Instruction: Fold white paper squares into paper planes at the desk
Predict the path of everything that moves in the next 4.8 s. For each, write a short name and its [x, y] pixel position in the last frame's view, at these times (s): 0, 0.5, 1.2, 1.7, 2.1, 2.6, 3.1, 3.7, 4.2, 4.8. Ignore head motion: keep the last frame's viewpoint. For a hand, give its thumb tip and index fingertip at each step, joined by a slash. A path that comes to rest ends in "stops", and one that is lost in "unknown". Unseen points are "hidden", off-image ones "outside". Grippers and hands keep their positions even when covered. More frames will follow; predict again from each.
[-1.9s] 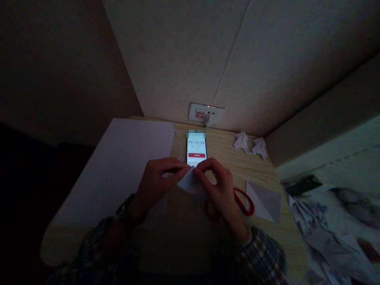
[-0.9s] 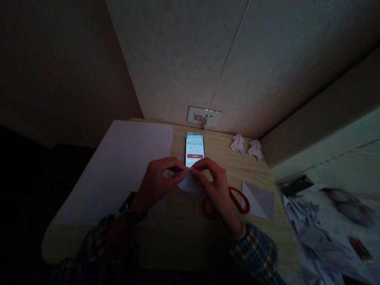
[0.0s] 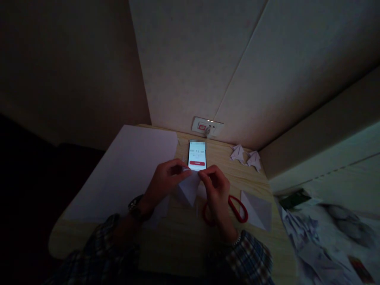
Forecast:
small creased white paper square: [190, 186] [189, 187] [193, 183] [189, 178] [191, 178] [190, 180] [193, 176] [186, 165] [185, 174] [189, 179]
left hand: [194, 172]/[189, 172] [188, 167]/[188, 172] [192, 168]/[188, 170] [187, 167]/[182, 170] [192, 170]/[187, 169] [190, 169]/[184, 171] [190, 170]/[185, 171] [183, 163]/[176, 154] [189, 168]/[182, 162] [194, 175]/[191, 172]
right hand: [200, 171]/[201, 178] [201, 173]/[201, 179] [206, 170]/[207, 176] [198, 169]/[200, 169] [200, 169]/[202, 174] [198, 169]/[201, 174] [204, 168]/[205, 174] [198, 170]/[200, 172] [191, 174]/[193, 177] [195, 172]/[200, 179]

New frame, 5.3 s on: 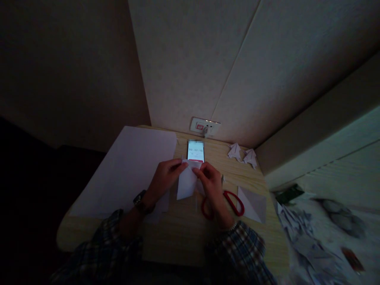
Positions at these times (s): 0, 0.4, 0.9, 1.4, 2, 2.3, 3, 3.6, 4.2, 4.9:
small creased white paper square: [188, 178] [188, 179] [191, 180] [192, 183] [191, 184] [190, 183] [190, 186] [191, 183] [191, 175] [192, 175]
left hand: [189, 164]/[187, 171] [189, 164]/[188, 169] [190, 167]/[191, 161] [191, 168]/[191, 163] [188, 164]/[187, 165] [189, 165]/[187, 166] [189, 166]/[188, 167] [188, 163]/[187, 161] [191, 165]/[184, 168] [191, 166]/[182, 169]
right hand: [194, 169]/[199, 176] [194, 169]/[198, 176] [193, 170]/[194, 171] [193, 170]/[194, 172] [192, 169]/[192, 173] [196, 168]/[196, 172] [202, 166]/[201, 175] stops

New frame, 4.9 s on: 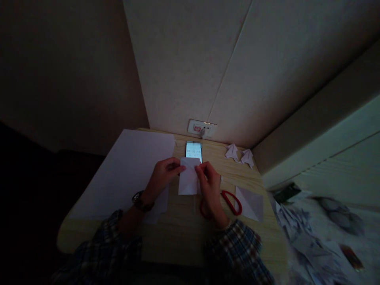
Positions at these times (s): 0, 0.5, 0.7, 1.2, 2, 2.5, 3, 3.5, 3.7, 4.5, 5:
small creased white paper square: [189, 176] [187, 174] [187, 174] [191, 169] [191, 169] [188, 167] [192, 166] [195, 167] [196, 166] [186, 170] [186, 171]
left hand: [188, 167]/[180, 171] [184, 165]/[177, 169] [184, 165]/[178, 170] [185, 164]/[183, 163] [183, 164]/[182, 163] [184, 167]/[182, 160] [186, 171]/[190, 166] [188, 173]/[191, 170] [187, 172]/[190, 169] [177, 159]/[177, 159] [176, 160]/[177, 160]
right hand: [197, 166]/[196, 172] [194, 168]/[194, 176] [194, 168]/[195, 177] [199, 166]/[198, 172] [200, 165]/[198, 172] [196, 166]/[193, 169] [186, 171]/[198, 156] [186, 171]/[203, 153] [186, 171]/[202, 152] [196, 168]/[203, 153] [206, 163]/[198, 158]

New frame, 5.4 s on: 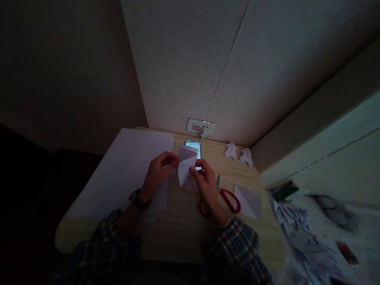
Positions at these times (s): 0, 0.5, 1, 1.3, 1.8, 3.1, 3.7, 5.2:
small creased white paper square: [186, 165] [185, 172] [186, 183] [188, 191] [181, 170] [191, 170] [190, 163] [189, 167]
left hand: [181, 161]/[177, 162] [188, 169]/[185, 166] [187, 170]/[181, 172] [189, 171]/[185, 175] [176, 156]/[172, 161] [185, 168]/[184, 158] [176, 161]/[179, 159] [184, 163]/[183, 159]
right hand: [191, 167]/[191, 165] [191, 167]/[189, 172] [192, 167]/[191, 175] [190, 169]/[193, 178] [191, 168]/[191, 159] [204, 162]/[202, 166] [202, 163]/[198, 163] [197, 164]/[195, 161]

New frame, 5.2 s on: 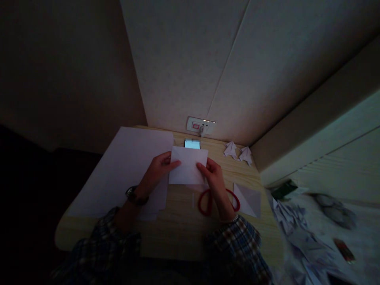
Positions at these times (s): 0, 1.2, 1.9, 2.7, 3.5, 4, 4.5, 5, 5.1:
small creased white paper square: [188, 165] [186, 172] [187, 174] [185, 177] [186, 177] [186, 177] [185, 176] [183, 170] [183, 170]
left hand: [183, 162]/[183, 158] [180, 169]/[184, 167] [181, 165]/[183, 167] [184, 167]/[184, 170] [187, 167]/[185, 170] [185, 165]/[184, 170] [185, 166]/[186, 171] [180, 161]/[179, 164] [180, 161]/[180, 164]
right hand: [196, 163]/[194, 160] [197, 170]/[192, 166] [198, 168]/[192, 170] [191, 168]/[188, 169] [190, 168]/[190, 173] [189, 168]/[188, 172] [189, 169]/[188, 174] [196, 167]/[194, 172] [195, 167]/[193, 169]

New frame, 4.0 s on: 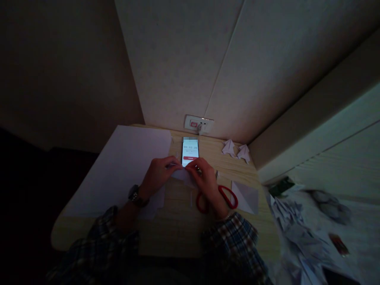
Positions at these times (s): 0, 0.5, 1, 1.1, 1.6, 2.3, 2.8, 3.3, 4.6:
small creased white paper square: [183, 175] [183, 174] [181, 169] [181, 169] [181, 168] [183, 168] [183, 164] [188, 159] [179, 169]
left hand: [183, 163]/[182, 168] [183, 164]/[184, 170] [177, 160]/[177, 163] [178, 159]/[178, 163] [174, 159]/[176, 162] [180, 163]/[183, 163] [169, 157]/[171, 159] [178, 158]/[175, 152] [174, 160]/[174, 151]
right hand: [187, 166]/[186, 170] [187, 168]/[186, 172] [194, 165]/[192, 171] [193, 165]/[191, 168] [194, 164]/[194, 166] [192, 164]/[189, 169] [195, 166]/[192, 169] [201, 160]/[200, 164] [188, 165]/[192, 155]

